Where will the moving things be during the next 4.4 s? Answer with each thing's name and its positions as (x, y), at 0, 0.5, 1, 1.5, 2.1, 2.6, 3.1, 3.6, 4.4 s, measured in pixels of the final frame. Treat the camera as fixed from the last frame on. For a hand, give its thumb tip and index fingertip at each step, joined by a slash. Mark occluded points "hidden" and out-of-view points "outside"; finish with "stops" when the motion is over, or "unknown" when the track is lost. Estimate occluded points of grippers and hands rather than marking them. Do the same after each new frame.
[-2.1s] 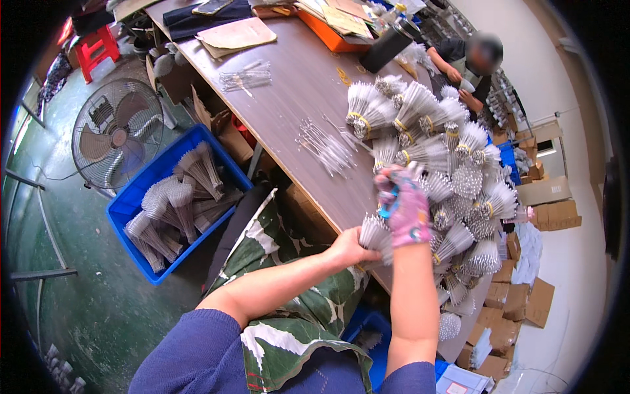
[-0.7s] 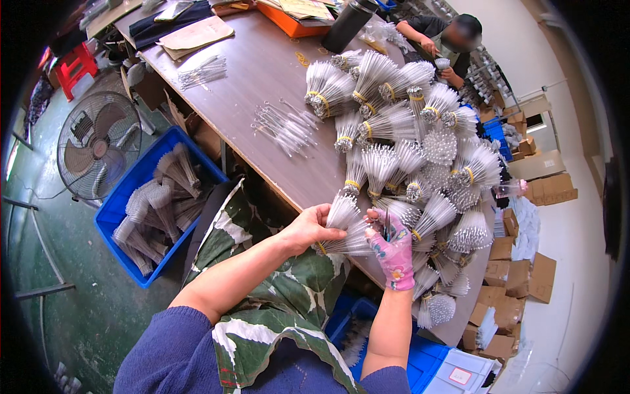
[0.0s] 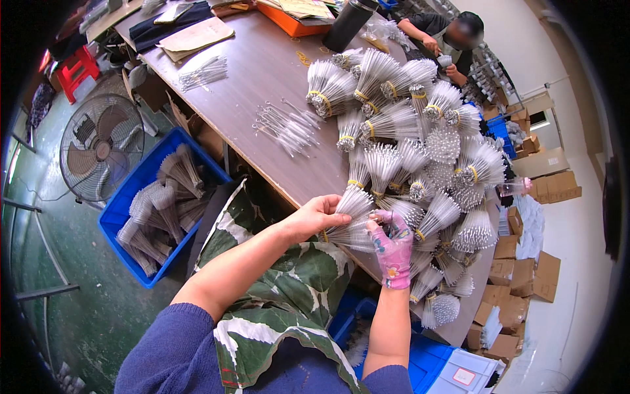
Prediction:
banded bundle of white wire brushes: (351, 216) (353, 219) (352, 216) (350, 216) (350, 209) (352, 211) (357, 220) (357, 225) (358, 232)
small blue-handled scissors: (387, 227) (386, 218) (384, 217) (382, 214) (378, 197) (384, 194) (425, 193) (322, 152) (339, 290)
single thin wire brush: hidden hidden hidden hidden hidden hidden (422, 163) (305, 123) hidden
left hand: (350, 222)/(356, 206) (352, 228)/(354, 211) (353, 218)/(356, 215) (352, 215)/(355, 214) (350, 207)/(354, 207) (349, 211)/(353, 208) (351, 213)/(347, 208) (355, 221)/(353, 207) (353, 234)/(356, 226)
right hand: (369, 224)/(374, 214) (367, 220)/(377, 205) (368, 214)/(372, 205) (369, 214)/(372, 203) (362, 198)/(364, 187) (369, 193)/(372, 184) (443, 163)/(442, 162) (325, 124)/(321, 126) (350, 258)/(352, 254)

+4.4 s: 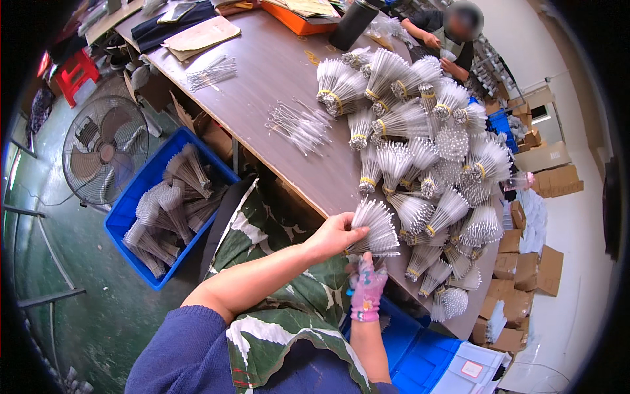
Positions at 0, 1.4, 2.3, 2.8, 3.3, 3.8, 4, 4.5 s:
banded bundle of white wire brushes: (370, 229) (344, 234) (345, 234) (345, 235) (344, 236) (343, 240) (348, 246) (351, 258)
small blue-handled scissors: (352, 286) (356, 272) (383, 267) (385, 269) (383, 267) (382, 262) (383, 271) (388, 269)
left hand: (366, 230)/(368, 222) (347, 256)/(353, 242) (347, 260)/(352, 240) (346, 258)/(350, 242) (345, 260)/(348, 241) (344, 266)/(349, 248) (347, 263)/(355, 245) (350, 275)/(359, 260)
right hand: (363, 254)/(364, 250) (372, 243)/(368, 243) (379, 245)/(388, 239) (380, 249)/(384, 242) (377, 248)/(385, 240) (374, 246)/(382, 231) (378, 252)/(387, 251) (380, 264)/(388, 248)

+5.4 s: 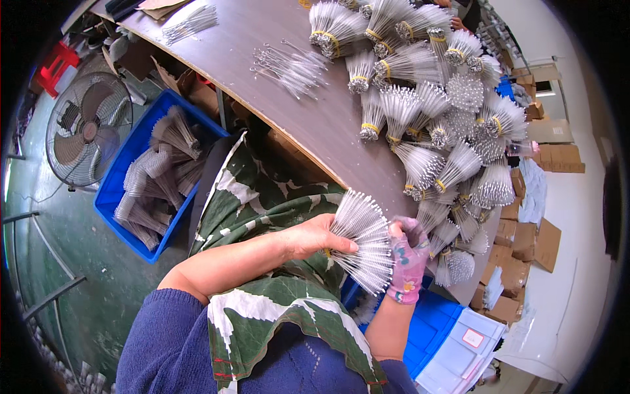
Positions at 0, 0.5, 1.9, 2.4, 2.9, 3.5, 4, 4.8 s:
banded bundle of white wire brushes: (360, 241) (355, 241) (355, 259) (354, 261) (360, 229) (368, 233) (345, 267) (330, 282)
left hand: (356, 247)/(364, 230) (357, 230)/(361, 229) (357, 239)/(358, 249) (357, 235)/(361, 244) (347, 205)/(359, 214) (360, 229)/(363, 242) (326, 283)/(330, 264) (360, 251)/(357, 244)
right hand: (398, 226)/(399, 222) (386, 235)/(391, 228) (386, 239)/(384, 223) (385, 239)/(386, 219) (409, 254)/(407, 229) (401, 228)/(415, 209) (393, 251)/(397, 217) (322, 294)/(324, 284)

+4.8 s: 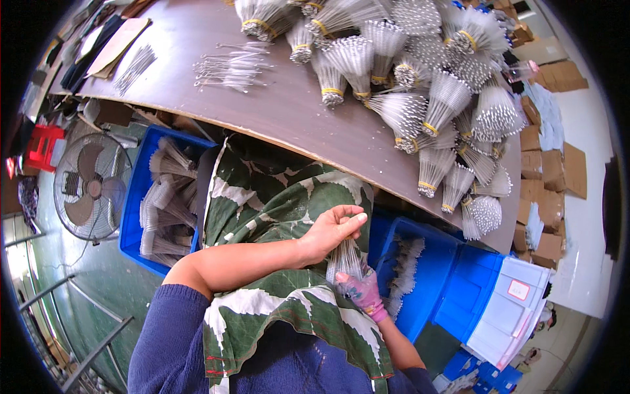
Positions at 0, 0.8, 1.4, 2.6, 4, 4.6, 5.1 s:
banded bundle of white wire brushes: (345, 262) (343, 262) (402, 252) hidden hidden hidden hidden
banded bundle of white wire brushes: (446, 101) (446, 101) (446, 101) (446, 101) (335, 209) (302, 217) (311, 227)
left hand: (363, 223)/(363, 215) (367, 232)/(365, 235) (393, 235)/(398, 216) (384, 182)/(391, 170) (332, 240)/(334, 184) (325, 245)/(329, 209) (326, 241)/(323, 209)
right hand: (337, 276)/(340, 265) (332, 273)/(340, 259) (407, 261)/(402, 252) (396, 258)/(390, 259) (328, 233)/(354, 198) (321, 246)/(333, 213) (335, 230)/(337, 221)

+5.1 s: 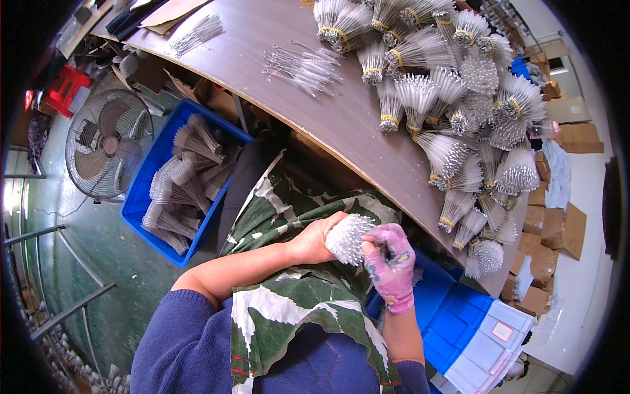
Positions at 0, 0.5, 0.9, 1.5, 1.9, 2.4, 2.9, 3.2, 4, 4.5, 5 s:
banded bundle of white wire brushes: (348, 239) (354, 239) (351, 235) (346, 229) (337, 217) (307, 192) (299, 177) (292, 173) (308, 185) (307, 192) (308, 193)
small blue-handled scissors: (384, 251) (389, 249) (395, 247) (402, 243) (395, 232) (362, 187) (345, 172) (370, 111) (352, 156) (350, 159) (344, 160)
left hand: (351, 255)/(354, 225) (355, 265)/(359, 229) (353, 254)/(362, 230) (349, 250)/(354, 216) (345, 236)/(342, 198) (325, 219)/(322, 178) (319, 206)/(321, 175) (314, 198)/(311, 167) (324, 207)/(325, 175) (322, 209)/(325, 183) (323, 216)/(328, 183)
right hand: (367, 246)/(372, 239) (374, 245)/(377, 238) (380, 243)/(380, 235) (387, 238)/(389, 229) (377, 227)/(378, 217) (344, 195)/(343, 184) (336, 153)/(338, 150) (369, 84)/(367, 85) (336, 158)/(333, 148) (334, 167)/(330, 159) (327, 165)/(324, 158)

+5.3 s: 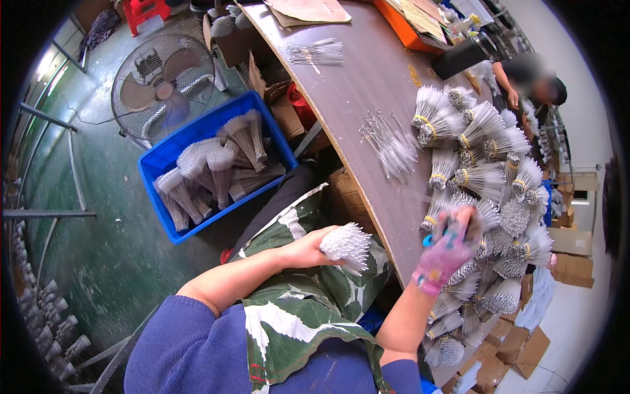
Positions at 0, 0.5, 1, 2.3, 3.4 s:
banded bundle of white wire brushes: (345, 246) (348, 241) (350, 245) (350, 234) (343, 227)
small blue-handled scissors: (438, 232) (408, 226) (382, 248) (376, 251) (425, 251)
left hand: (343, 263)/(352, 235) (345, 251)/(354, 225) (347, 262)/(356, 230) (351, 253)/(356, 221) (341, 245)/(343, 211)
right hand: (462, 209)/(459, 206) (413, 196)/(418, 187) (373, 252)/(376, 236) (361, 250)/(366, 241) (444, 234)/(447, 227)

